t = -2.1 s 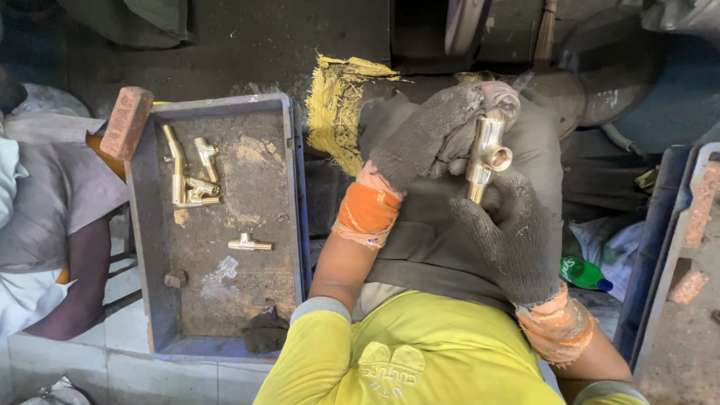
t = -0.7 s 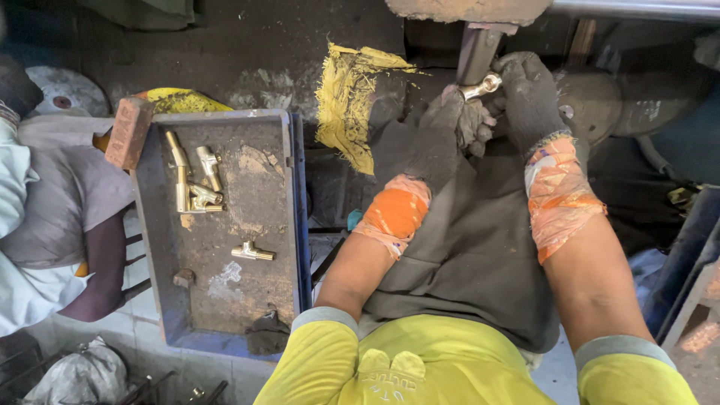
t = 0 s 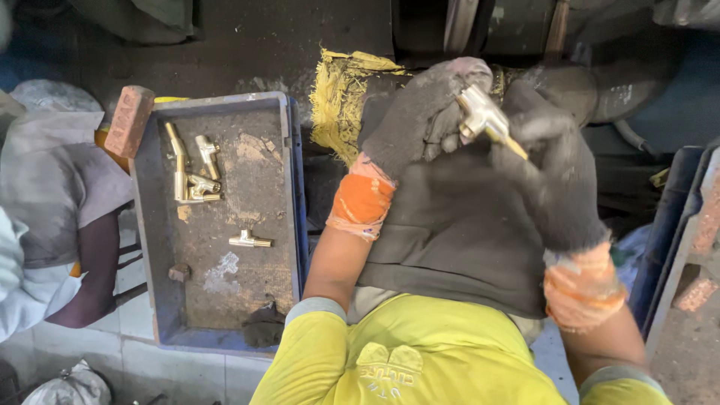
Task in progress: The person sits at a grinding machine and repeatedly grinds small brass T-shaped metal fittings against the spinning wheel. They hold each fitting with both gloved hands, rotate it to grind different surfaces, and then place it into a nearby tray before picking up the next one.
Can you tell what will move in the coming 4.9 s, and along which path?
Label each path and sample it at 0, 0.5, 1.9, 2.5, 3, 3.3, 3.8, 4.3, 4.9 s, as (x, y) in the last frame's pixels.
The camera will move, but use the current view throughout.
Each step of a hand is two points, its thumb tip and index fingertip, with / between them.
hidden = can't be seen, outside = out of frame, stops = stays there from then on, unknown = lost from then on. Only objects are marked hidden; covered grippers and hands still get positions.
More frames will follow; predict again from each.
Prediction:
brass T-shaped fitting: (484, 116) (494, 147) (472, 64) (469, 61) (468, 64) (479, 90) (498, 158) stops
dirty grey-pink rag: (456, 99) (467, 118) (459, 95) (457, 93) (457, 94) (453, 99) (506, 99) (515, 98) (509, 101)
left hand: (454, 82)/(480, 88) (461, 92)/(491, 106) (443, 57)/(467, 80) (437, 56)/(466, 77) (440, 58)/(461, 74) (455, 62)/(472, 78) (484, 91)/(514, 91) (485, 122)/(505, 94) (478, 93)/(514, 85)
right hand: (496, 156)/(517, 143) (501, 190)/(530, 172) (501, 54)/(493, 60) (496, 54)/(492, 51) (492, 58)/(491, 62) (497, 119)/(495, 103) (460, 212)/(513, 185) (457, 215)/(502, 193) (460, 221)/(507, 194)

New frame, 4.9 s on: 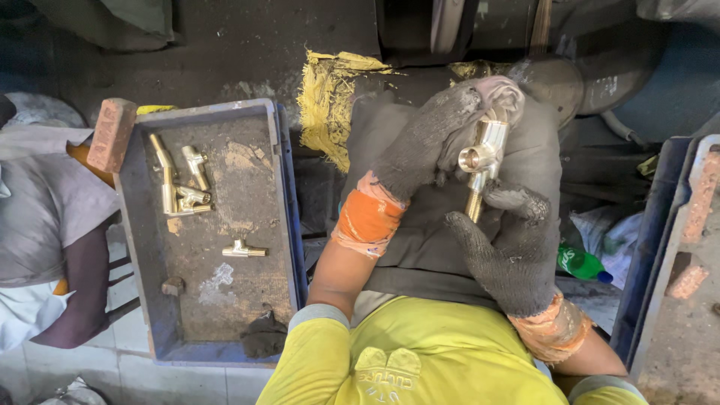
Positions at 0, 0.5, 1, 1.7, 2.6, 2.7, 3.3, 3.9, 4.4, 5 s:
brass T-shaped fitting: (484, 158) (481, 79) (460, 61) (442, 68) (709, 155) outside outside hidden hidden hidden
dirty grey-pink rag: (493, 104) (442, 97) (448, 94) (434, 90) (424, 81) (419, 84) (385, 138) hidden hidden hidden
left hand: (462, 97)/(496, 87) (423, 55)/(467, 84) (426, 57)/(454, 75) (419, 61)/(438, 76) (407, 47)/(432, 65) (395, 49)/(420, 63) (393, 144)/(375, 124) (404, 117)/(397, 98) (219, 219)/(207, 222) (255, 244)/(214, 236)
right hand: (451, 224)/(495, 196) (513, 102)/(514, 83) (491, 54)/(485, 53) (487, 77)/(476, 62) (700, 214)/(717, 197) outside outside (555, 130)/(563, 120) (442, 157)/(443, 150) (439, 160)/(440, 151)

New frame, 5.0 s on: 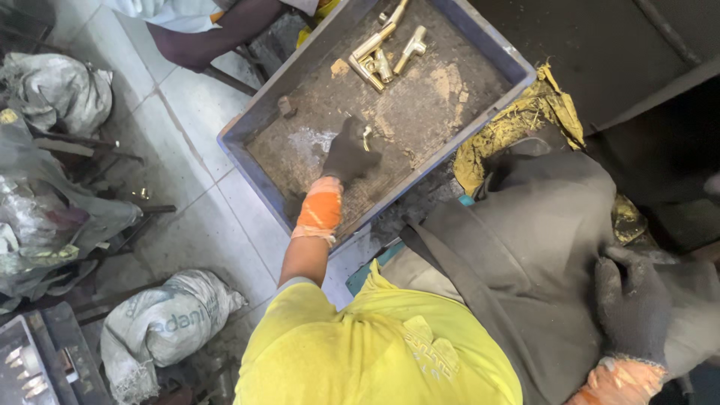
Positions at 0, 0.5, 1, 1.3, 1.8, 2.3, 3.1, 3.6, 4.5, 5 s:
brass T-shaped fitting: (367, 137) (558, 179) outside outside (705, 208) (711, 209) (701, 195) (712, 200) (707, 197) (716, 214)
dirty grey-pink rag: hidden (519, 166) (712, 256) (695, 248) (661, 198) (684, 179) (671, 178) (686, 178) (695, 176) (693, 179)
left hand: (380, 154)/(360, 114) (505, 193)/(537, 162) (714, 275)/outside outside (706, 171)/(693, 184) (701, 176)/(705, 177) (706, 159)/(699, 166) (716, 170)/(707, 172) (710, 186)/(697, 178) (708, 187)/(714, 178)
right hand: (605, 265)/(611, 260) (646, 272)/(670, 253) outside outside outside/(698, 225) outside/(713, 219) (707, 227)/(699, 222) outside/(688, 192) (717, 218)/(681, 204) (719, 243)/(719, 223)

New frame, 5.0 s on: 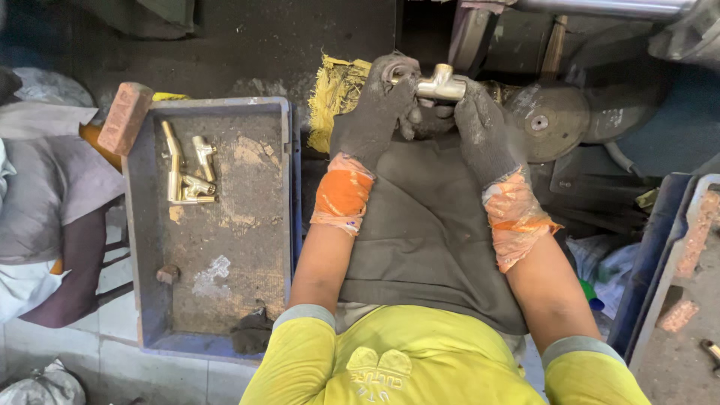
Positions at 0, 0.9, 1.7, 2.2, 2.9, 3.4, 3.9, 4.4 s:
brass T-shaped fitting: (439, 87) (443, 78) (448, 75) (499, 155) (520, 182) (454, 171) (493, 99) (475, 93)
dirty grey-pink rag: (402, 81) (416, 74) (406, 131) (399, 168) (432, 122) (429, 153) (471, 122) (459, 124)
left hand: (411, 79)/(414, 67) (428, 72)/(431, 74) (441, 76)/(436, 84) (413, 184)/(395, 150) (430, 141)/(437, 123) (442, 166)/(449, 153) (464, 86)/(490, 91) (445, 88)/(472, 103)
right hand: (463, 101)/(454, 85) (455, 88)/(438, 94) (473, 93)/(462, 89) (508, 173)/(491, 131) (561, 138)/(503, 141) (505, 190)/(478, 182) (516, 106)/(500, 108) (505, 79)/(486, 103)

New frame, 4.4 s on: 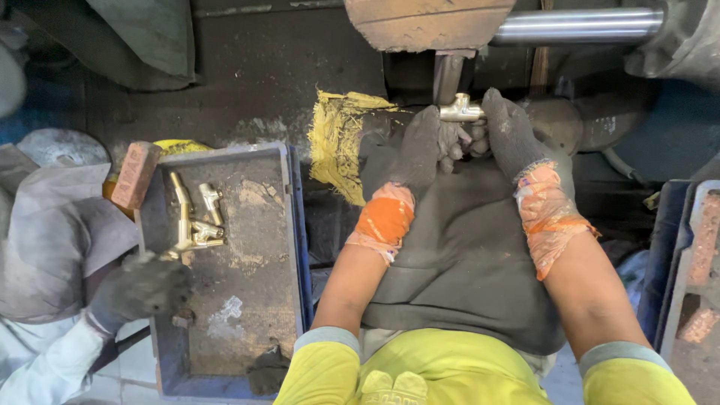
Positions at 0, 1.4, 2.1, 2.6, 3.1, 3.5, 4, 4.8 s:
brass T-shaped fitting: (461, 110) (450, 112) (465, 159) (480, 202) (464, 169) (452, 178) (486, 242) (506, 251)
dirty grey-pink rag: (450, 141) (452, 137) (447, 150) (467, 162) (437, 158) (415, 174) (381, 194) (397, 226)
left hand: (432, 108)/(461, 119) (438, 106)/(451, 108) (449, 125)/(470, 141) (464, 150)/(497, 172) (438, 133)/(461, 142) (413, 150)/(434, 162) (389, 196)/(386, 185) (406, 235)/(390, 219)
right hand: (489, 94)/(474, 118) (464, 98)/(466, 115) (461, 207)/(452, 201) (454, 259)/(471, 254) (465, 210)/(482, 201) (478, 204)/(460, 198) (497, 268)/(495, 256) (521, 278)/(522, 265)

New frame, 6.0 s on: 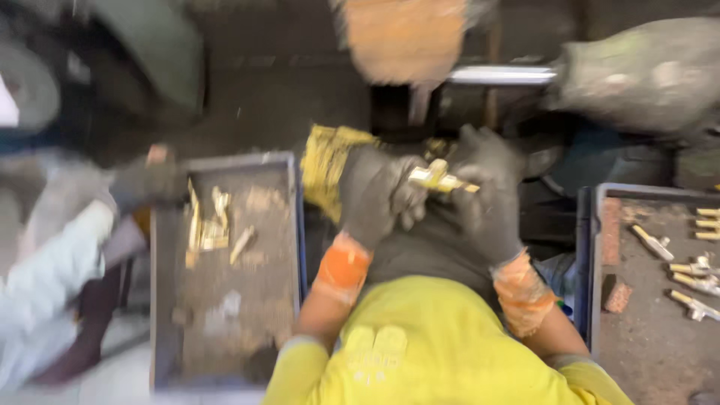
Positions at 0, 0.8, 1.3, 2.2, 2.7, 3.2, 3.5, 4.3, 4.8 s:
brass T-shaped fitting: (439, 179) (428, 130) (428, 124) (434, 130) (430, 131) (418, 133) (406, 144) (428, 175) (431, 172)
dirty grey-pink rag: (407, 191) (416, 154) (425, 148) (429, 151) (425, 150) (417, 152) (397, 150) (425, 142) (423, 140)
left hand: (396, 165)/(423, 181) (409, 126)/(434, 138) (412, 125)/(433, 137) (418, 125)/(438, 133) (409, 126)/(432, 134) (404, 125)/(422, 135) (392, 123)/(411, 133) (415, 136)/(432, 156) (405, 127)/(428, 148)
right hand: (456, 190)/(461, 177) (443, 127)/(446, 121) (444, 119)/(446, 118) (453, 119)/(454, 126) (449, 120)/(448, 131) (439, 121)/(443, 128) (409, 162)/(414, 130) (412, 216)/(411, 196) (433, 204)/(441, 188)

